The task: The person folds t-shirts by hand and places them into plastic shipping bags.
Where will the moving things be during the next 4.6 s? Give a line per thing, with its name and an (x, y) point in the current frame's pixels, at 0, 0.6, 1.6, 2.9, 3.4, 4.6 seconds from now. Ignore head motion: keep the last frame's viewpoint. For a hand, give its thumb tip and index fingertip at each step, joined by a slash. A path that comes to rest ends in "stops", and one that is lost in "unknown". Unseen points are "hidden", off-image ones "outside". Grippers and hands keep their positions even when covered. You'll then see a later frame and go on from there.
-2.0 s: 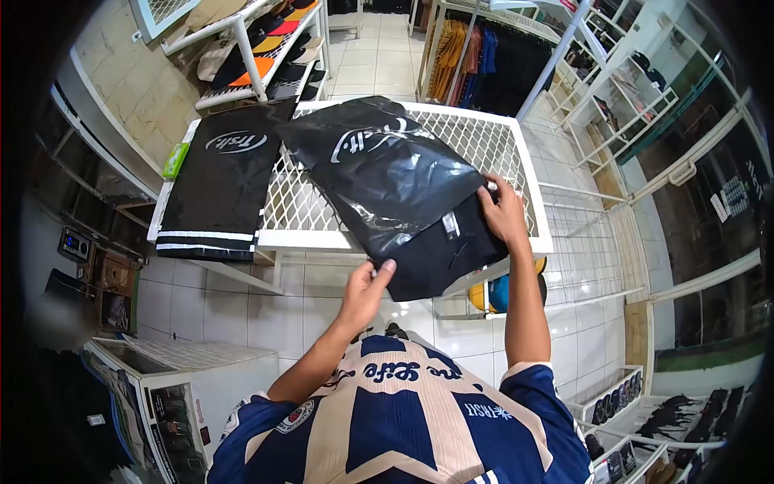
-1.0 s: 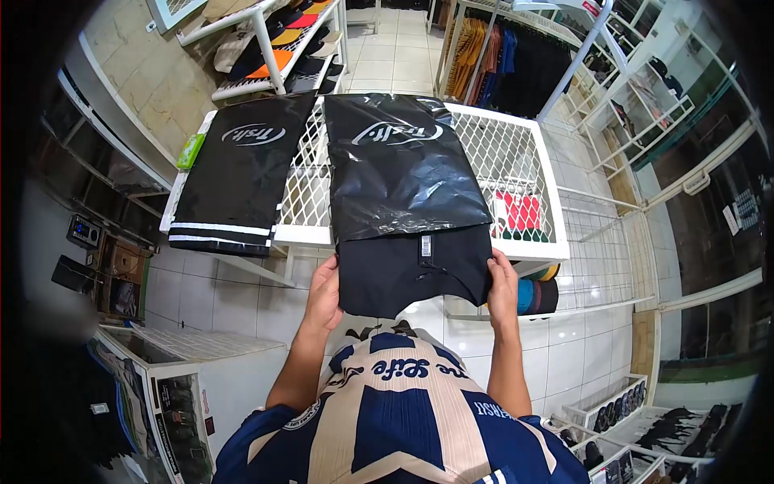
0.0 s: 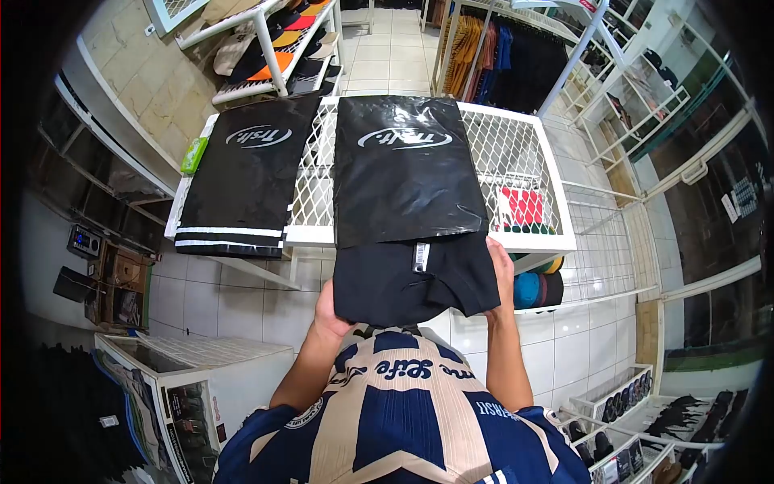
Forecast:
black plastic shipping bag: (406, 169) (407, 170) (409, 152) (412, 161) (417, 165) (413, 168)
folded black t-shirt: (411, 276) (409, 279) (407, 225) (414, 230) hidden hidden
left hand: (342, 271)/(367, 263) (341, 267)/(362, 259) (335, 205)/(335, 199) (349, 218)/(341, 199) (357, 226)/(344, 198) (398, 192)/(388, 167)
right hand: (483, 243)/(481, 237) (476, 252)/(468, 246) (479, 205)/(475, 209) (476, 217)/(478, 231) (481, 228)/(487, 239) (429, 197)/(444, 175)

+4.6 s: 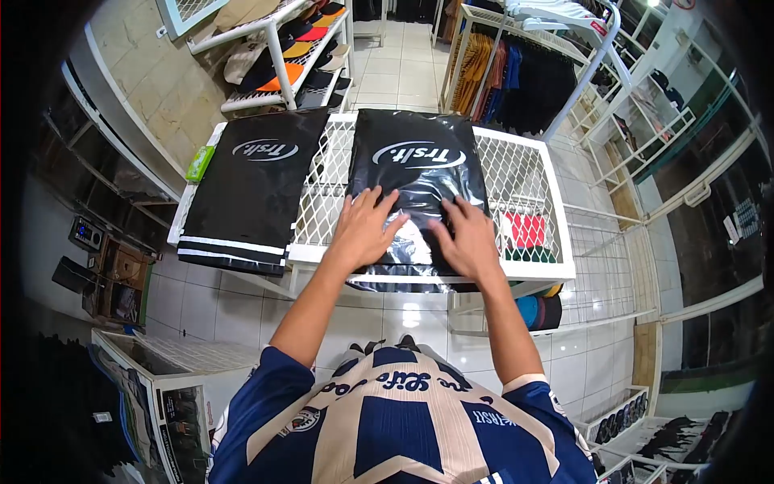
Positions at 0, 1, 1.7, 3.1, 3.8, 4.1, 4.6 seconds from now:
black plastic shipping bag: (417, 194) (415, 197) (421, 198) (435, 312) (611, 377) (627, 368) (641, 316)
left hand: (401, 218)/(393, 191) (415, 143)/(399, 120) (381, 222)/(350, 194) (382, 302)/(388, 298) (605, 366)/(603, 352) (624, 359)/(620, 343) (641, 302)/(636, 294)
right hand: (432, 224)/(448, 201) (421, 138)/(446, 123) (458, 218)/(478, 194) (481, 319)/(480, 310) (626, 378)/(626, 372) (632, 371)/(631, 367) (651, 321)/(648, 318)

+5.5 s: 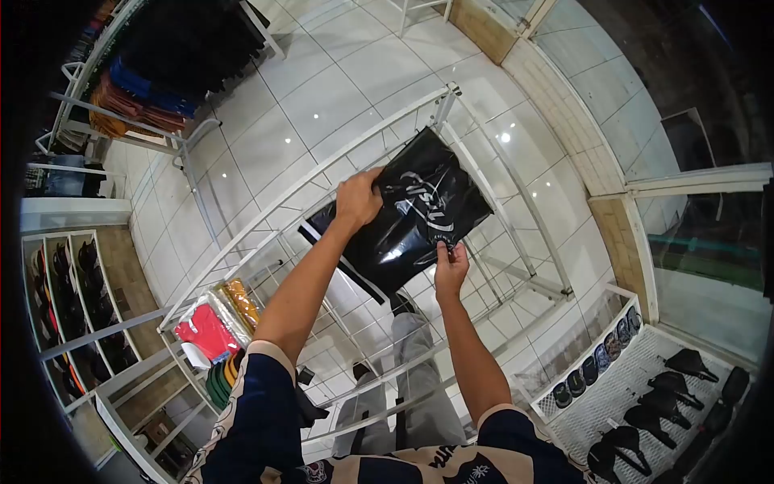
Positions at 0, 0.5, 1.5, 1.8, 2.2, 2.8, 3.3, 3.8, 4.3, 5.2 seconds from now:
black plastic shipping bag: (405, 215) (407, 193) (402, 201) stops
left hand: (374, 189)/(382, 169) (373, 236)/(360, 220) (381, 304)/(368, 288) (319, 404)/(304, 387) outside outside outside unknown
right hand: (438, 242)/(441, 250) (447, 230)/(451, 231) (434, 260)/(436, 253) (342, 354)/(343, 342) outside outside outside unknown

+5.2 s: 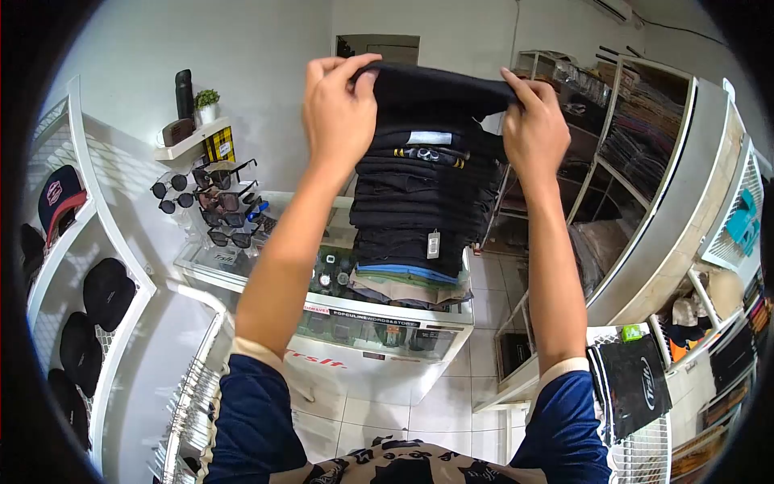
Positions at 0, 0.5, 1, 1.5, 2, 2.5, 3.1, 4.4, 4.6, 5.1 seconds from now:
black t-shirt with yellow smiley print: (435, 90) (442, 154) (449, 196) (438, 234) (439, 339) (556, 427) hidden outside outside outside
left hand: (370, 75)/(376, 60) (346, 180)/(363, 161) (376, 196)/(389, 183) (386, 229)/(387, 204) (404, 306)/(405, 296) (543, 413)/(545, 406) unknown
right hand: (518, 105)/(506, 73) (538, 186)/(510, 172) (528, 201)/(511, 188) (494, 225)/(489, 217) (486, 324)/(483, 318) (588, 439)/(588, 431) unknown

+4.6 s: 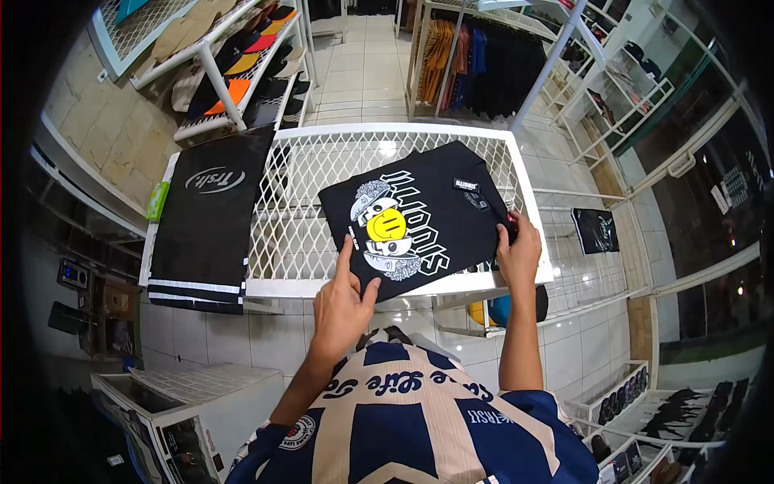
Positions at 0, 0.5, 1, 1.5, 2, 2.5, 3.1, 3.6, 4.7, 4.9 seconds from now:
black t-shirt with yellow smiley print: (417, 218) (388, 222) (384, 223) (480, 206) (486, 209) stops
black plastic shipping bag: (208, 220) (208, 220) (208, 220) (208, 220) (208, 220) (205, 226) (207, 226) (207, 220) (352, 222) (355, 225)
left hand: (375, 283)/(344, 238) (327, 230)/(294, 206) (353, 255)/(322, 215) (432, 205)/(425, 174) (373, 261)/(365, 241) (197, 285)/(194, 271) (195, 285)/(192, 270) (198, 282)/(193, 268) (368, 292)/(353, 265) (441, 292)/(430, 264)
right hand: (502, 227)/(511, 213) (459, 231)/(468, 229) (432, 191)/(443, 187) (541, 206)/(551, 204) (433, 247)/(438, 232) (242, 259)/(253, 235) (241, 247)/(243, 220) (228, 229)/(249, 202) (504, 230)/(525, 218) (531, 224)/(550, 219)

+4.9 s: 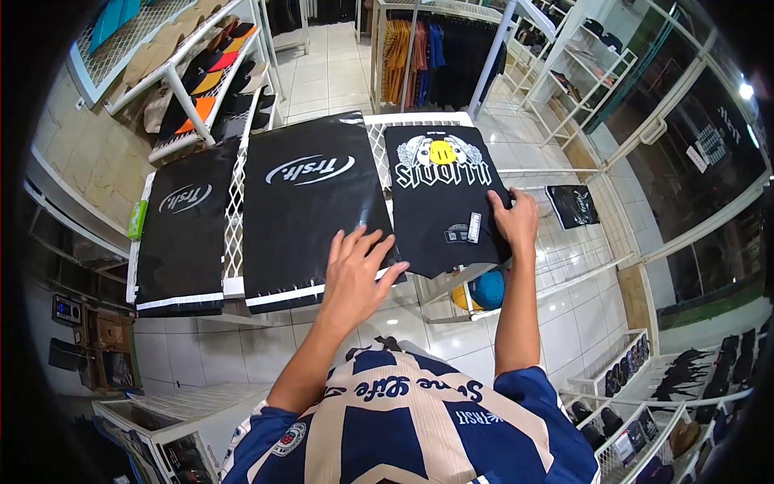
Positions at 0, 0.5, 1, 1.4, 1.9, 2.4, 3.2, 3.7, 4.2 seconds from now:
black t-shirt with yellow smiley print: (447, 194) (450, 192) (430, 184) (430, 184) (441, 180) (450, 242) (397, 276) (402, 263) (383, 282)
black plastic shipping bag: (314, 212) (318, 212) (318, 212) (316, 210) (315, 216) (315, 218) (298, 213) (298, 209) (298, 221)
left hand: (402, 266)/(390, 240) (433, 258)/(419, 238) (342, 266)/(337, 247) (312, 273)/(308, 259) (310, 248)/(302, 250) (315, 252)/(317, 240) (320, 233)/(316, 224) (309, 238)/(309, 228) (352, 244)/(352, 231)
right hand: (492, 195)/(513, 189) (498, 178)/(508, 171) (427, 200)/(421, 186) (410, 217)/(427, 209) (440, 191)/(448, 193) (486, 294)/(487, 274) (429, 324)/(432, 308) (423, 302)/(430, 289) (360, 283)/(364, 268)

